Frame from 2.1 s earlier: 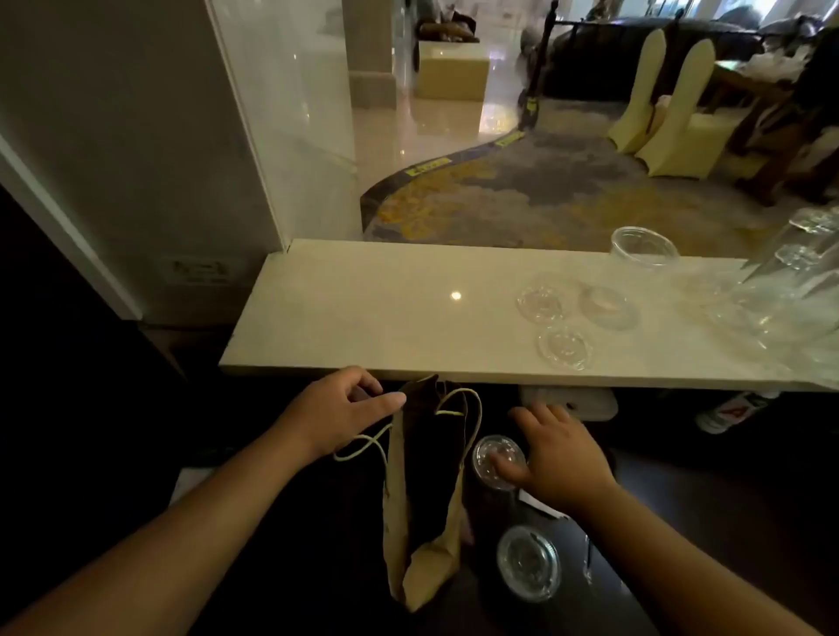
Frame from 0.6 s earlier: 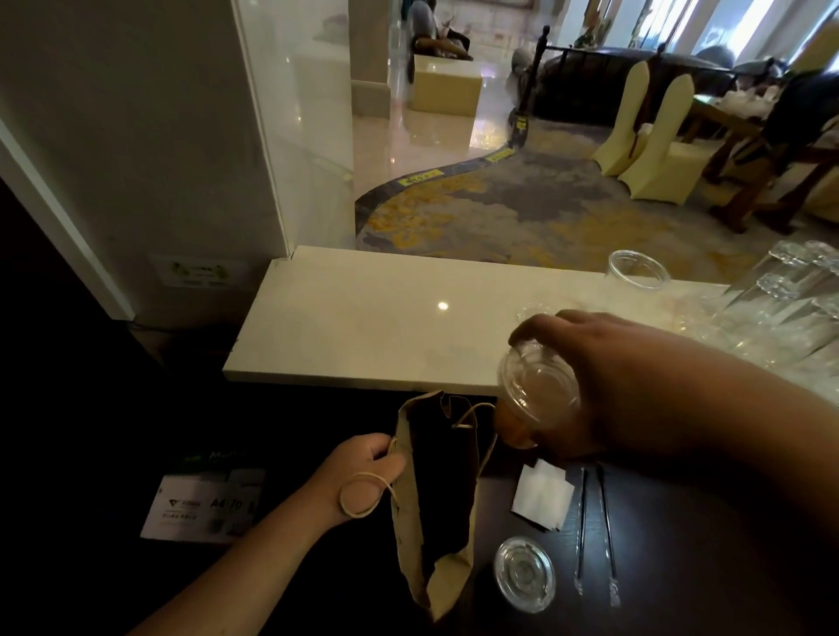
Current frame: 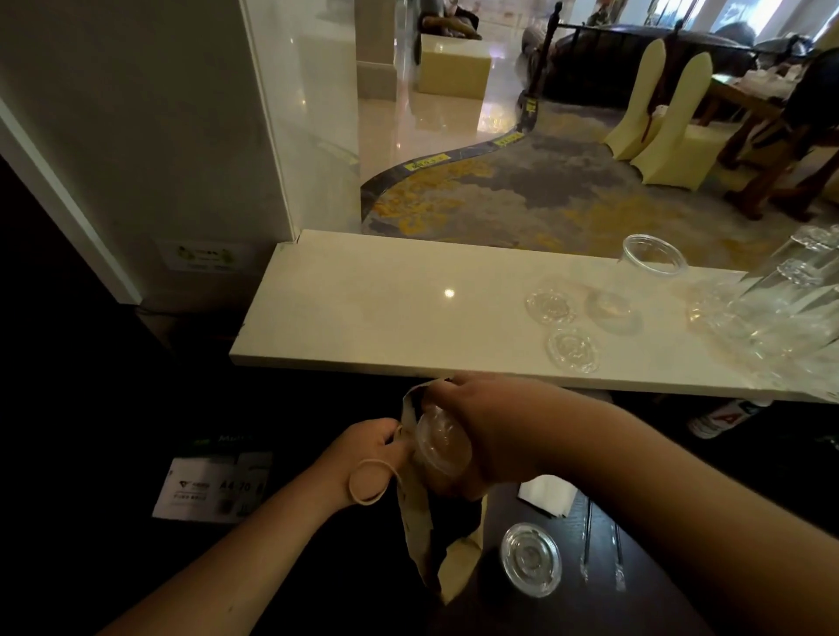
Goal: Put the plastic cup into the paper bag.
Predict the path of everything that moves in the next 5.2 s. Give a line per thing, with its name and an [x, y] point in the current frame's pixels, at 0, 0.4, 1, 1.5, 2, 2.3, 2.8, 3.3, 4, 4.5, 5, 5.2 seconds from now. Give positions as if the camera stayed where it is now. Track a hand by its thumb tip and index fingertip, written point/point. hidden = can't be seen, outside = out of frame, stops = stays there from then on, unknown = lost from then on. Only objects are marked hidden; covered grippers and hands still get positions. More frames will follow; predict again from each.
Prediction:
brown paper bag: [443, 518] [443, 508] [448, 502] [447, 498] [450, 494] [448, 488] [444, 486] [446, 489] [441, 489] [442, 489] [442, 502] [441, 498]
lidded clear plastic cup: [531, 559] [531, 559] [531, 559] [531, 559] [531, 559] [531, 559] [531, 559] [535, 559] [548, 519] [518, 421] [444, 448] [436, 459]
left hand: [422, 437]/[402, 460] [414, 438]/[393, 455] [415, 435]/[398, 452] [415, 436]/[398, 454] [416, 437]/[401, 453] [414, 428]/[397, 446] [427, 430]/[410, 448] [425, 458]/[413, 466] [421, 461]/[423, 473] [422, 453]/[420, 470] [421, 460]/[416, 476] [416, 453]/[409, 474]
right hand: [460, 493]/[422, 395] [441, 471]/[433, 414] [426, 465]/[427, 424] [418, 443]/[422, 437] [418, 441]/[421, 437] [440, 454]/[436, 435] [483, 433]/[486, 435] [529, 539]/[528, 487] [537, 559]/[536, 471] [499, 487]/[474, 352] [452, 491]/[436, 411] [444, 497]/[430, 424]

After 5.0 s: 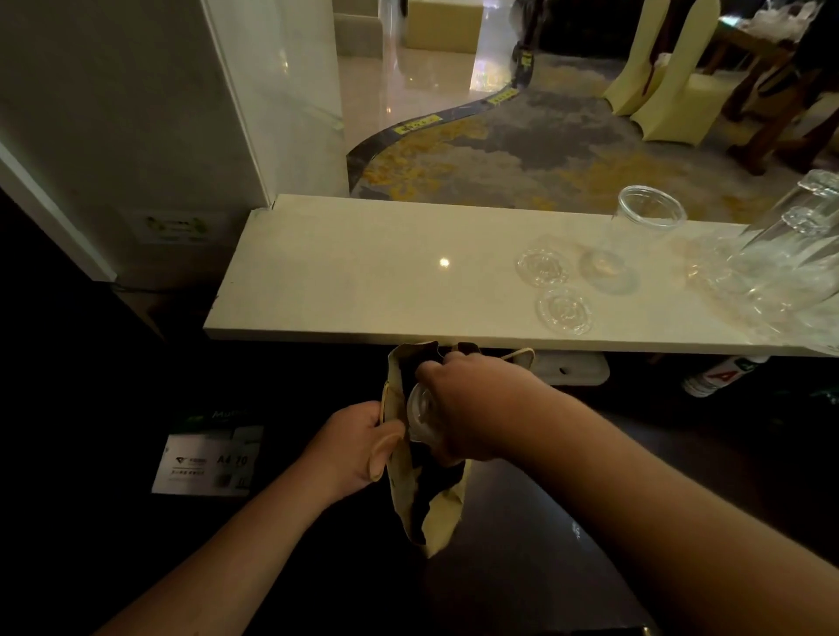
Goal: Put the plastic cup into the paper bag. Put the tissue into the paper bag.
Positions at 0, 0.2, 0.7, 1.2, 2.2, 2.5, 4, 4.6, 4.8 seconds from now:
brown paper bag: [427, 469] [425, 466] [432, 449] [432, 440] [434, 446] [434, 448] [423, 449] stops
lidded clear plastic cup: [426, 416] [420, 427] [423, 443] [408, 464] hidden hidden [418, 480] stops
white folded tissue: [552, 436] [552, 436] [552, 436] [552, 436] [552, 436] [552, 436] [512, 440] [504, 442] [525, 406]
left hand: [405, 428]/[401, 444] [399, 422]/[393, 443] [378, 417]/[356, 436] [385, 421]/[378, 442] [398, 445]/[394, 460] [396, 440]/[392, 455] [401, 418]/[402, 430] [390, 420]/[401, 431] [388, 422]/[401, 433]
right hand: [437, 458]/[420, 378] [430, 464]/[415, 392] [430, 464]/[421, 401] [409, 479]/[402, 436] [396, 473]/[400, 468] [410, 479]/[406, 467] [495, 459]/[519, 440] [498, 455]/[512, 457] [525, 423]/[535, 428]

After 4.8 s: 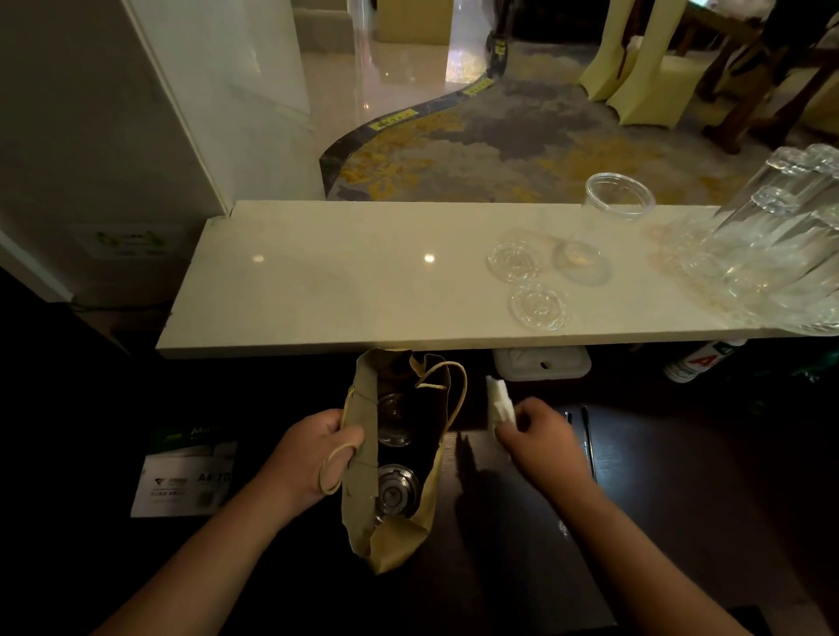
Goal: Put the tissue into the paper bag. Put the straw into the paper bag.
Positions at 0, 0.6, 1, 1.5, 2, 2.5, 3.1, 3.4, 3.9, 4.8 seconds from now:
brown paper bag: [395, 462] [385, 480] [382, 487] [399, 467] [402, 463] [398, 465] [396, 466] [394, 467] [391, 467] [379, 486]
white folded tissue: [499, 408] [402, 342] [361, 399] [376, 440] [388, 473] [398, 457] stops
wrapped black straw: [563, 463] [563, 463] [563, 463] [563, 463] [563, 463] [565, 464] [567, 466] [555, 463] [489, 459] [378, 339]
left hand: [356, 436]/[369, 447] [360, 437]/[363, 455] [366, 426]/[372, 445] [364, 439]/[371, 454] [368, 436]/[374, 447] [368, 429]/[373, 443] [365, 438]/[379, 449] [369, 438]/[380, 453] [364, 443]/[379, 453] [375, 420]/[378, 445]
right hand: [501, 426]/[512, 430] [399, 389]/[417, 378] [373, 434]/[378, 421] [393, 440]/[391, 427] [383, 451]/[381, 445] [453, 367]/[461, 381] [559, 468]/[577, 456] [562, 481]/[564, 478] [488, 496]/[495, 484] [360, 371]/[360, 361]

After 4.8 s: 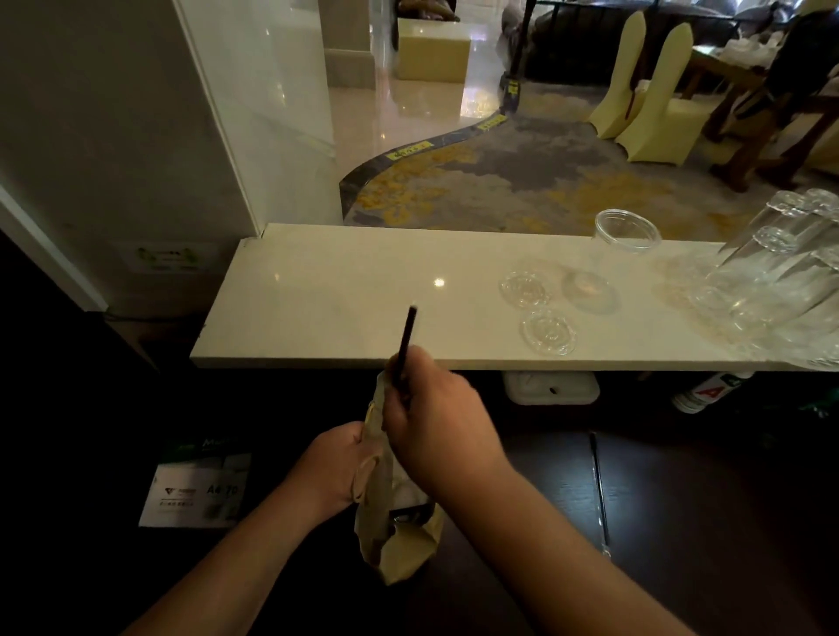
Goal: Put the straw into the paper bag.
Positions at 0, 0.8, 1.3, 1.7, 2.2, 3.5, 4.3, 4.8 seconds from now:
brown paper bag: [396, 496] [414, 473] [409, 475] [413, 471] [411, 472] [405, 475] [407, 480] [400, 475]
wrapped black straw: [404, 354] [403, 436] [403, 474] stops
wrapped black straw: [600, 494] [600, 494] [600, 494] [600, 494] [611, 475] [491, 482] [484, 492] [510, 438]
left hand: [395, 432]/[395, 457] [379, 446]/[387, 461] [383, 440]/[394, 455] [388, 435]/[390, 457] [388, 438]/[390, 454] [385, 443]/[388, 457] [385, 449]/[390, 462] [370, 448]/[379, 460]
right hand: [385, 383]/[385, 374] [400, 476]/[394, 456] [442, 357]/[440, 357] [554, 420]/[558, 419] [558, 510]/[572, 497] [478, 521]/[470, 509] [477, 501]/[483, 500] [497, 459]/[499, 456]

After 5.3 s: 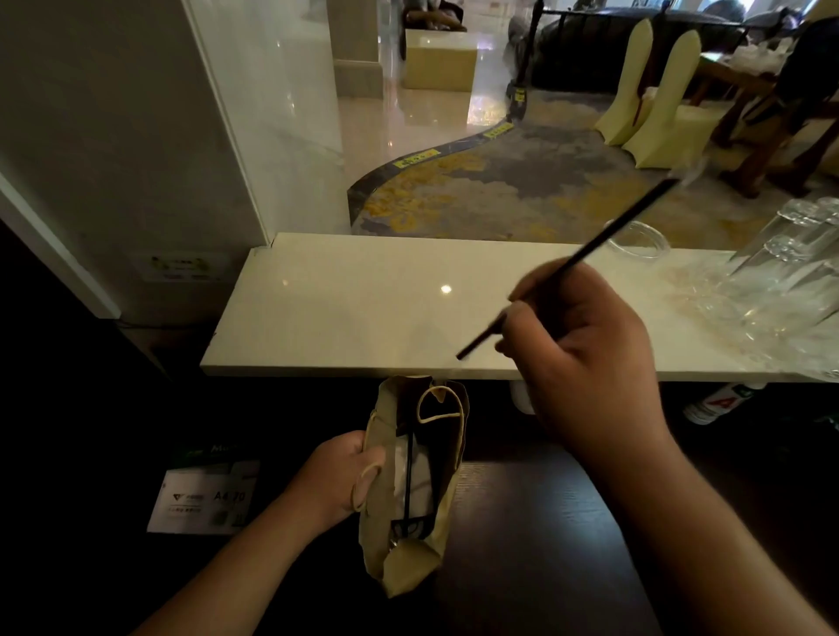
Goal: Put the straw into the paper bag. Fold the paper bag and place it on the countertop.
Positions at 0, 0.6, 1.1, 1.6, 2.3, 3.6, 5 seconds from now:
brown paper bag: [412, 485] [397, 504] [419, 480] [405, 488] [408, 494] [402, 475] [403, 465]
wrapped black straw: [577, 258] [389, 389] hidden hidden hidden hidden hidden
left hand: [386, 453]/[392, 472] [388, 450]/[390, 469] [388, 453]/[393, 469] [387, 449]/[383, 459] [394, 437]/[428, 448] [366, 484]/[376, 467] [350, 424]/[326, 441]
right hand: [510, 305]/[510, 304] [390, 410]/[391, 412] [411, 478]/[413, 469] [422, 428]/[429, 397] [430, 420]/[417, 411] [437, 434]/[413, 466] [460, 416]/[480, 434]

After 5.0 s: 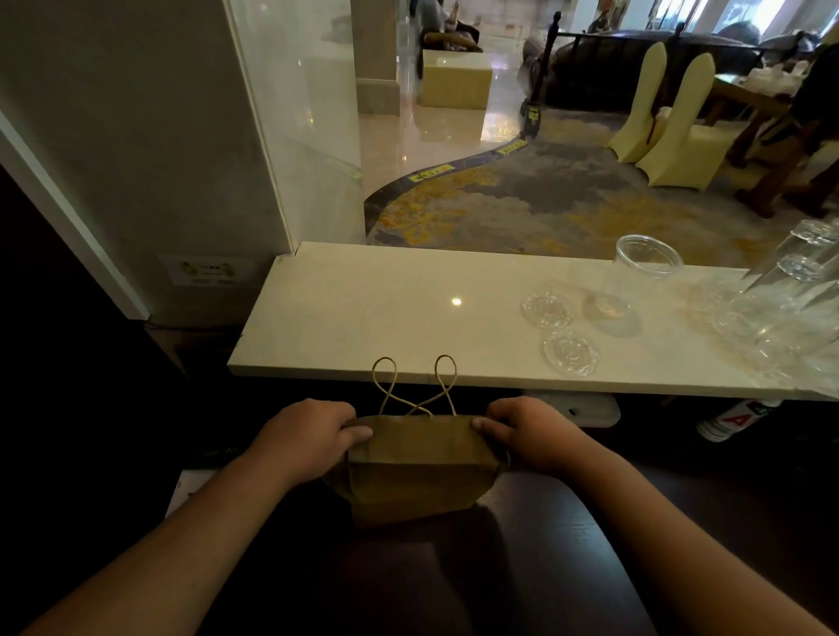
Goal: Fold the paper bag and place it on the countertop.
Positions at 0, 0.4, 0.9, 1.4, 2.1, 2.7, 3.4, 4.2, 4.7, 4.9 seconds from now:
brown paper bag: [419, 467] [420, 469] [423, 478] [408, 484] [409, 522] [432, 502] [433, 500] [418, 509] [433, 499] [439, 500]
left hand: [370, 425]/[346, 440] [375, 436]/[357, 426] [382, 475]/[366, 460] [428, 507]/[423, 520] [386, 482]/[377, 453] [384, 463]/[369, 465] [366, 462]/[355, 468] [349, 470]/[352, 474] [357, 457]/[360, 468] [365, 457]/[364, 467]
right hand: [475, 421]/[494, 439] [478, 425]/[490, 431] [481, 431]/[508, 422] [408, 467]/[427, 483] [434, 471]/[422, 462] [515, 468]/[517, 466] [524, 471]/[527, 475] [388, 459]/[383, 459] [496, 471]/[502, 465] [522, 475]/[524, 471]

